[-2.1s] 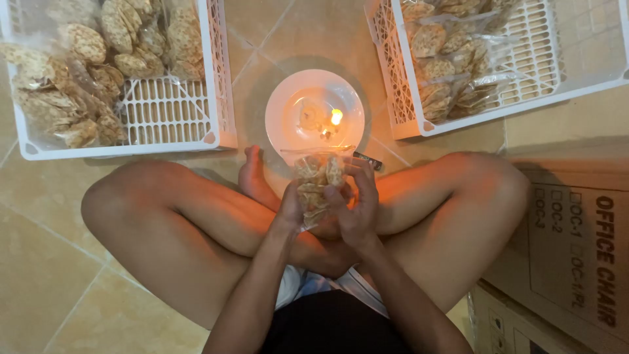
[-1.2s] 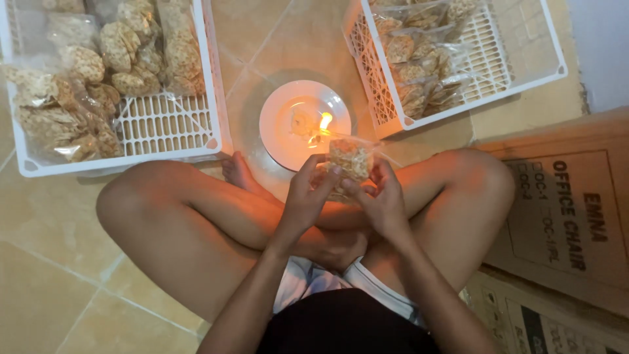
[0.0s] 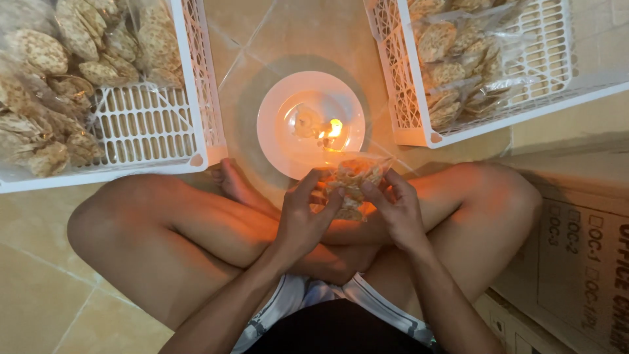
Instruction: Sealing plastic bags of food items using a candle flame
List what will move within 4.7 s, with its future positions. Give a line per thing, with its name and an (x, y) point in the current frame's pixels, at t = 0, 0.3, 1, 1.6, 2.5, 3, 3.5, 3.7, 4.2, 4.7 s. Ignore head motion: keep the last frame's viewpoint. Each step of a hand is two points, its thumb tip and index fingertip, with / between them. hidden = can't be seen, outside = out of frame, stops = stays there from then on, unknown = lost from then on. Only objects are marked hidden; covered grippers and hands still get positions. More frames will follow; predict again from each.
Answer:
small clear plastic bag of chips: (352, 185) (347, 186) (345, 189) (347, 196) (346, 197) (341, 196) (334, 196) (336, 195) (331, 182) (327, 175)
left hand: (343, 191)/(335, 174) (340, 181)/(340, 175) (342, 183)/(334, 179) (343, 184)/(338, 183) (342, 185)/(336, 186) (321, 168)/(323, 171) (316, 163)/(313, 160) (321, 160)/(318, 160) (312, 147)/(312, 146) (309, 143)/(310, 144)
right hand: (365, 185)/(366, 182) (363, 182)/(365, 186) (367, 173)/(372, 174) (366, 180)/(367, 160) (364, 173)/(364, 169) (363, 165)/(364, 169) (353, 167)/(356, 174) (358, 163)/(358, 168) (346, 150)/(349, 153) (345, 146)/(347, 146)

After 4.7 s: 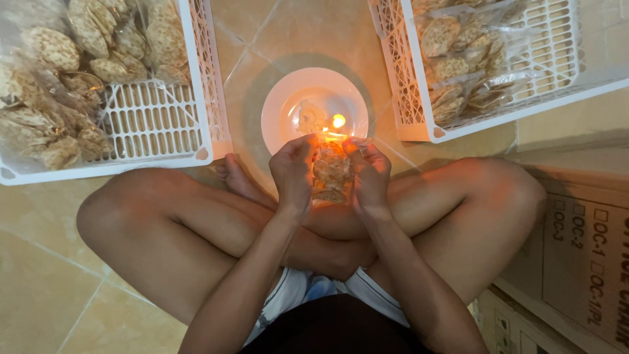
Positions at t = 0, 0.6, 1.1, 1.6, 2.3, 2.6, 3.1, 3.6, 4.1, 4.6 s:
small clear plastic bag of chips: (331, 169) (335, 165) (333, 169) (334, 164) (337, 162) (341, 161) (349, 163) (345, 162) (341, 163) (334, 164)
left hand: (314, 137)/(315, 138) (317, 134)/(319, 137) (316, 137)/(318, 141) (312, 131)/(314, 133) (321, 130)/(321, 132) (326, 130)/(327, 131) (333, 134)/(334, 135) (328, 132)/(330, 133) (325, 134)/(325, 134) (315, 135)/(317, 135)
right hand: (350, 141)/(351, 141) (353, 136)/(352, 136) (348, 137)/(350, 139) (347, 130)/(347, 133) (351, 128)/(351, 131) (354, 128)/(355, 130) (364, 131)/(366, 137) (362, 127)/(363, 131) (356, 127)/(356, 132) (347, 126)/(348, 133)

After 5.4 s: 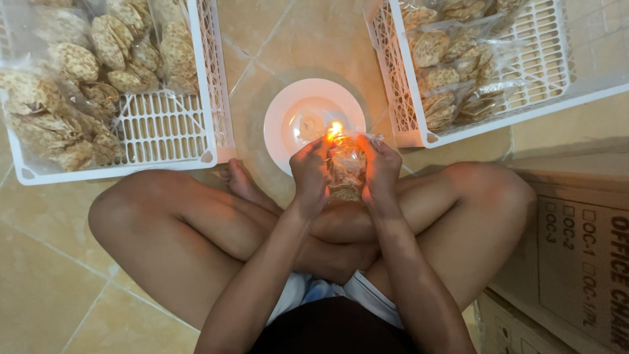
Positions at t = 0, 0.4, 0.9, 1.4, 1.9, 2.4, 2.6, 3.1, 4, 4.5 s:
small clear plastic bag of chips: (346, 168) (347, 169) (341, 166) (341, 165) (339, 164) (339, 164) (338, 166) (330, 175) stops
left hand: (329, 138)/(329, 139) (331, 137)/(331, 137) (322, 137)/(324, 139) (323, 133)/(325, 135) (318, 135)/(320, 136) (319, 133)/(323, 135) (317, 135)/(318, 135) (308, 144)/(308, 144) stops
right hand: (359, 134)/(362, 137) (361, 133)/(364, 138) (351, 130)/(353, 137) (355, 131)/(356, 133) (349, 131)/(351, 133) (350, 130)/(352, 134) (349, 132)/(351, 136) (348, 146)/(350, 149) stops

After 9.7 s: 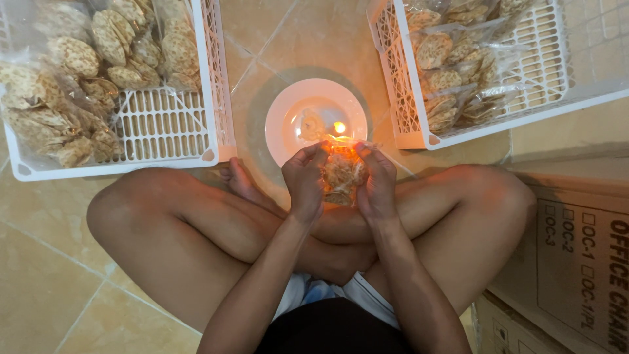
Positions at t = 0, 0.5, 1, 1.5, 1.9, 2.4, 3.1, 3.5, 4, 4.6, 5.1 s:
left hand: (329, 145)/(327, 143) (325, 146)/(323, 143) (320, 142)/(318, 146) (317, 145)/(315, 146) (321, 145)/(319, 146) (321, 147)/(319, 145) (314, 142)/(314, 147) (317, 139)/(317, 144) (318, 135)/(320, 140) (309, 143)/(310, 147) (332, 156)/(328, 154)
right hand: (362, 144)/(360, 144) (357, 147)/(357, 147) (352, 147)/(351, 148) (351, 146)/(353, 149) (353, 147)/(353, 149) (354, 148)/(352, 149) (354, 147)/(354, 143) (355, 139)/(358, 138) (360, 134)/(362, 135) (348, 135)/(350, 137) (370, 159)/(371, 151)

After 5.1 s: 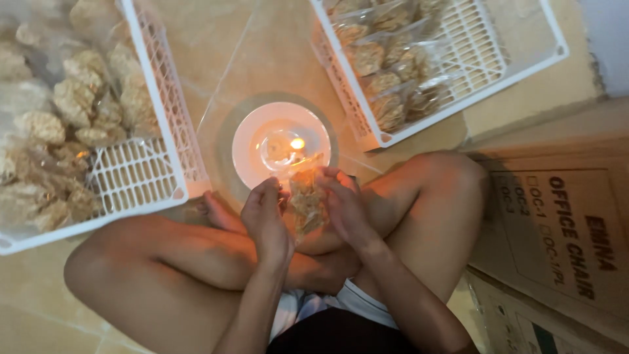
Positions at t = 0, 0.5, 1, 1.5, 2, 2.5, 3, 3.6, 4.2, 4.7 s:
small clear plastic bag of chips: (307, 199) (452, 133) (559, 1) outside (455, 7) (462, 10) (436, 27) stops
small clear plastic bag of chips: (24, 177) (24, 177) (24, 177) (24, 177) (24, 177) (24, 177) (24, 177) (47, 180) (69, 183) (69, 184)
left hand: (278, 182)/(275, 181) (438, 120)/(431, 119) outside outside outside outside outside (2, 185)/(3, 176) outside outside
right hand: (315, 178)/(317, 169) (434, 167)/(469, 127) (504, 26)/outside outside (457, 10)/(473, 5) (474, 12)/(491, 7) outside (226, 115)/(206, 88) (6, 240)/(32, 193) outside

